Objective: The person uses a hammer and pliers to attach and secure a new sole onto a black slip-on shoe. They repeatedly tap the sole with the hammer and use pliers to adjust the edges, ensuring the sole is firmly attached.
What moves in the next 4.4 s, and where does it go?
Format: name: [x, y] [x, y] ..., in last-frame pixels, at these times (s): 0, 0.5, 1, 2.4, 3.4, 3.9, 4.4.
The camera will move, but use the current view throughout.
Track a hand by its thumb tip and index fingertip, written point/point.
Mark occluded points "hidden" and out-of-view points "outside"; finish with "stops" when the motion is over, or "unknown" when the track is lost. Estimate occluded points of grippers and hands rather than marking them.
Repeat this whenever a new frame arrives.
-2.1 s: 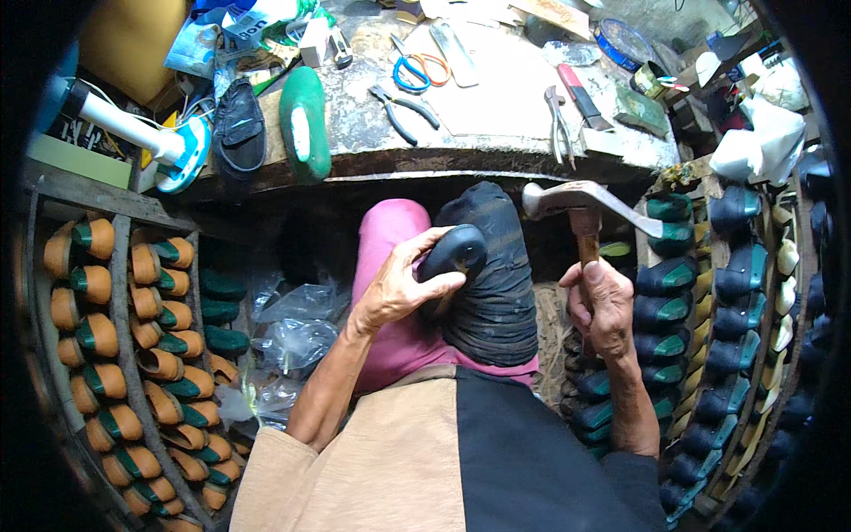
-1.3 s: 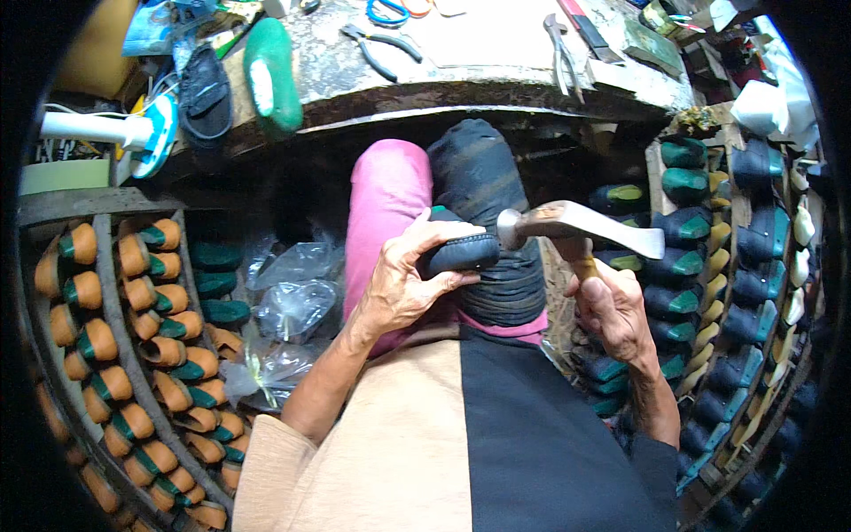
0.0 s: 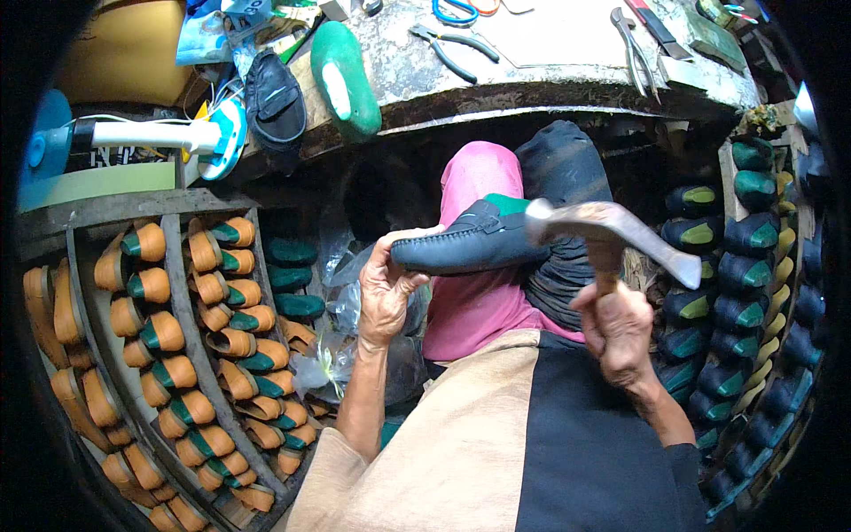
black slip-on shoe on a green last: [472, 242] [478, 242] [599, 209] [533, 233] [511, 316] [559, 241] [565, 218]
cobbler's hammer with wooden handle: [605, 253] [587, 252] [699, 262] hidden hidden hidden hidden
steel lasting pliers: [633, 51] [633, 51] [633, 51] [633, 51] [636, 108] [618, 234] [614, 245]
left hand: [431, 282]/[421, 232] [450, 283]/[436, 228] [606, 238]/[622, 174] [539, 210]/[511, 149] [527, 348]/[503, 276] [562, 273]/[549, 204] [572, 243]/[552, 181]
right hand: [599, 293]/[573, 302] [596, 274]/[577, 307] [699, 287]/[663, 303] [620, 168]/[625, 166] [634, 93]/[632, 107] [609, 242]/[612, 268] [621, 269]/[656, 280]

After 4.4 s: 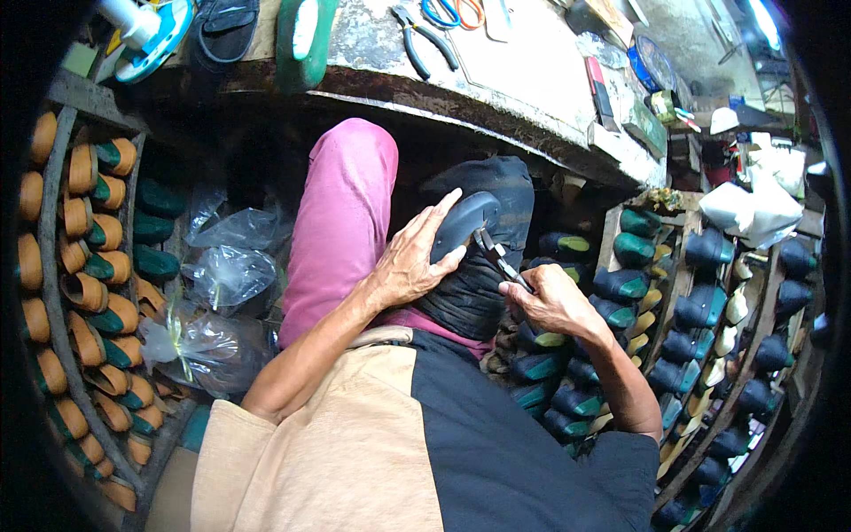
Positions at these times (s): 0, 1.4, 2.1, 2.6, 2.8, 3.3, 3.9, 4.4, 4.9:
black slip-on shoe on a green last: [459, 229] [447, 253] [442, 252] [452, 215] [457, 210] [456, 216] [430, 248] [466, 236] [482, 237]
steel lasting pliers: [503, 263] [490, 266] [501, 263] [489, 240] [491, 242] [486, 245] [474, 259] [484, 301] [529, 204]
left hand: [460, 253]/[455, 192] [461, 235]/[468, 216] [464, 231]/[463, 214] [445, 235]/[425, 177] [455, 231]/[434, 184] [453, 235]/[442, 199] [452, 223]/[457, 212] [482, 244]/[469, 219] [492, 241]/[479, 216]
right hand: [501, 287]/[530, 303] [482, 290]/[500, 319] [497, 285]/[511, 302] [493, 261]/[519, 280] [492, 263]/[519, 285] [483, 271]/[508, 291] [468, 277]/[484, 300] [476, 320]/[474, 352] [531, 224]/[558, 239]

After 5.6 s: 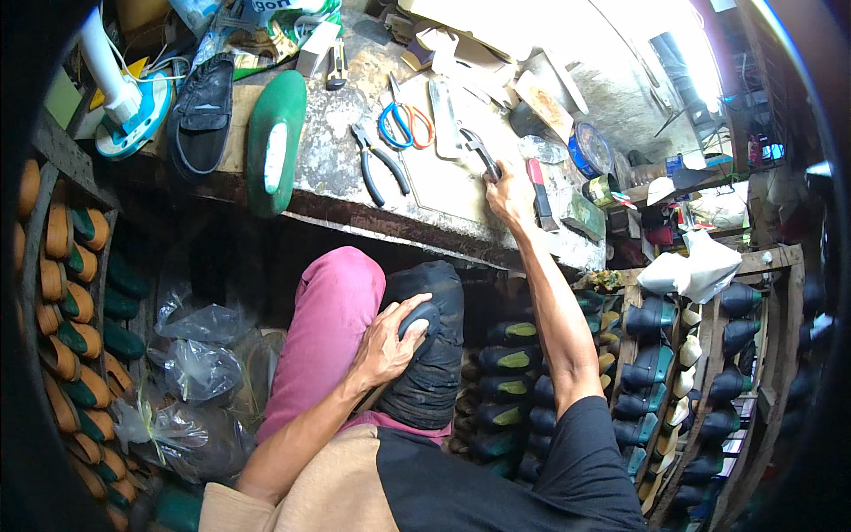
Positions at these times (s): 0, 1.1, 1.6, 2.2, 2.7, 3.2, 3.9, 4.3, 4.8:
black slip-on shoe on a green last: [416, 326] [449, 335] [441, 332] [429, 341] [422, 345] [367, 340] [368, 340] [382, 350] [368, 349]
steel lasting pliers: [484, 156] [483, 308] [472, 305] [457, 344] [464, 340] [455, 392] [389, 403] [389, 392] [377, 390]
left hand: [422, 325]/[425, 295] [449, 346]/[453, 317] [444, 341]/[449, 311] [444, 339]/[445, 310] [438, 345]/[442, 310] [352, 327]/[330, 273] [333, 312]/[318, 293] [344, 347]/[334, 322] [311, 343]/[319, 326]
right hand: [487, 175]/[494, 169] [458, 329]/[459, 339] [451, 329]/[455, 336] [458, 380]/[472, 334] [455, 381]/[472, 345] [445, 424]/[459, 417] [394, 432]/[395, 441] [397, 420]/[390, 429] [388, 423]/[392, 417]

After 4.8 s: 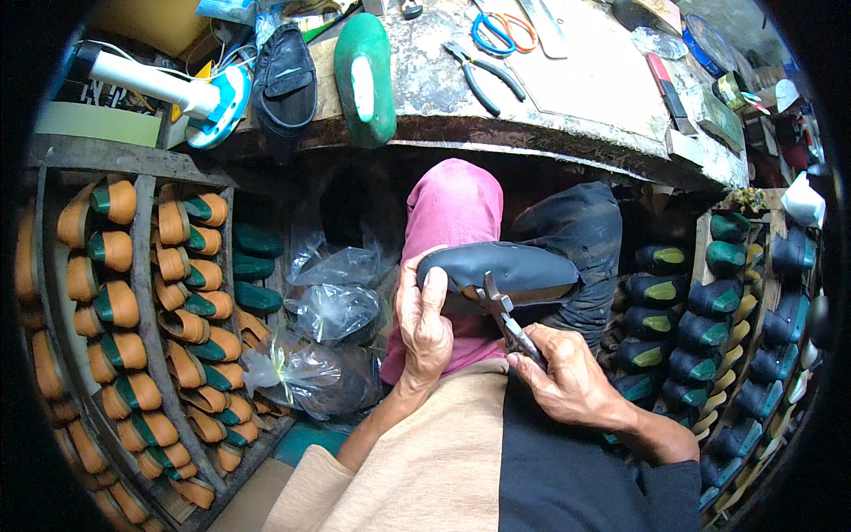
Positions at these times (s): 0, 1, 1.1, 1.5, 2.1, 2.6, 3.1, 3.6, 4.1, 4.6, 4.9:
black slip-on shoe on a green last: [497, 273] [513, 263] [514, 262] [514, 268] [520, 283] [506, 259] [524, 262] [528, 256] [519, 258] [513, 258] [501, 243]
steel lasting pliers: [507, 319] [513, 319] [512, 318] [516, 326] [583, 264] [617, 84] [592, 39] [562, 111] [521, 188] [512, 194] [520, 202]
left hand: [434, 270]/[445, 251] [458, 255]/[469, 245] [463, 254]/[471, 243] [504, 266]/[473, 244] [517, 293]/[486, 265] [472, 231]/[455, 230] [500, 239]/[475, 237] [510, 240]/[482, 232] [507, 247]/[479, 227] [505, 247]/[473, 221] [500, 233]/[473, 215]
right hand: [514, 357]/[520, 351] [517, 349]/[527, 348] [518, 348]/[527, 348] [529, 355]/[537, 344] [565, 320]/[576, 349] [607, 116]/[620, 116] [598, 61]/[596, 54] [562, 143]/[569, 148] [510, 234]/[521, 242] [500, 237]/[516, 240] [501, 260]/[514, 244]

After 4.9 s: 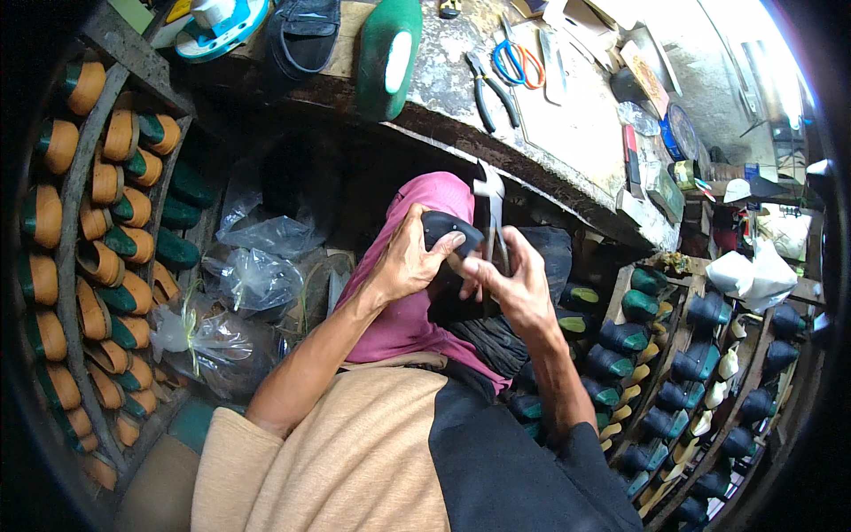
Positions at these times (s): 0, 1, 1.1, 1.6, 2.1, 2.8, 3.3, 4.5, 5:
black slip-on shoe on a green last: [455, 246] [472, 262] [458, 255] [448, 281] [458, 280] [493, 263] [482, 282] [476, 292] [479, 292]
steel lasting pliers: [493, 213] [475, 251] [506, 256] [496, 320] [499, 317] [516, 332] [526, 311] [518, 295] [515, 314]
left hand: [458, 236]/[433, 215] [456, 244]/[438, 219] [452, 252]/[436, 225] [440, 319]/[437, 278] [453, 318]/[450, 275] [523, 246]/[511, 202] [484, 291]/[483, 246] [489, 275]/[489, 258] [496, 279]/[493, 260]
right hand: [465, 260]/[476, 249] [469, 296]/[490, 244] [486, 306]/[517, 252] [490, 365]/[513, 306] [494, 368]/[521, 313] [498, 361]/[515, 353] [528, 335]/[548, 343] [532, 322]/[555, 319] [508, 331]/[527, 353]

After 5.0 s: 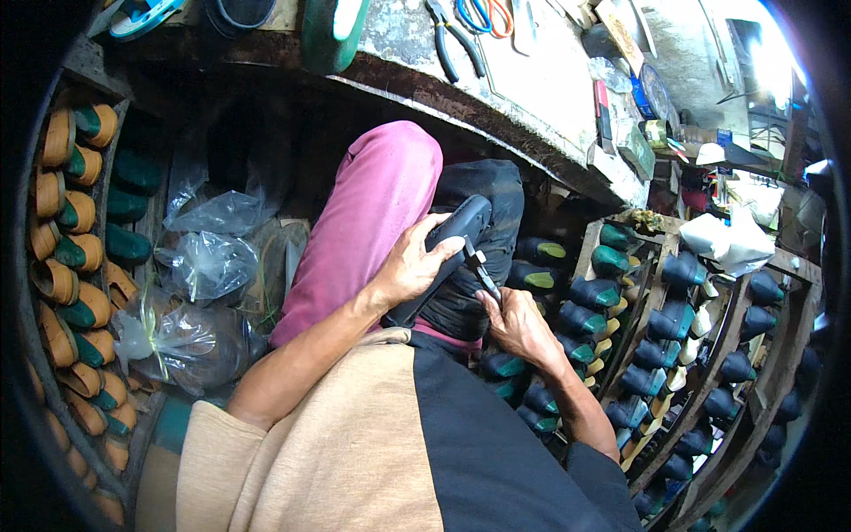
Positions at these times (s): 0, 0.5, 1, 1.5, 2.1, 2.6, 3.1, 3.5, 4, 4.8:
black slip-on shoe on a green last: [445, 255] [450, 246] [456, 245] [451, 236] [442, 249] [452, 235] [466, 241] [458, 242] [449, 258] [439, 256]
steel lasting pliers: [484, 275] [490, 262] [479, 285] [483, 229] [566, 64] [551, 116] [510, 210] [505, 206] [480, 238] [478, 225]
left hand: [463, 241]/[458, 219] [465, 235]/[461, 217] [476, 233]/[469, 220] [467, 228]/[454, 214] [465, 226]/[465, 186] [470, 228]/[471, 189] [471, 239]/[480, 196] [467, 234]/[474, 194] [471, 232]/[473, 194] [469, 236]/[454, 194]
right hand: [478, 294]/[500, 316] [497, 290]/[524, 302] [469, 306]/[475, 339] [484, 252]/[503, 266] [551, 84]/[557, 87] [525, 138]/[524, 147] [478, 225]/[478, 230] [476, 236]/[475, 232] [474, 275]/[488, 245] [479, 260]/[486, 251]

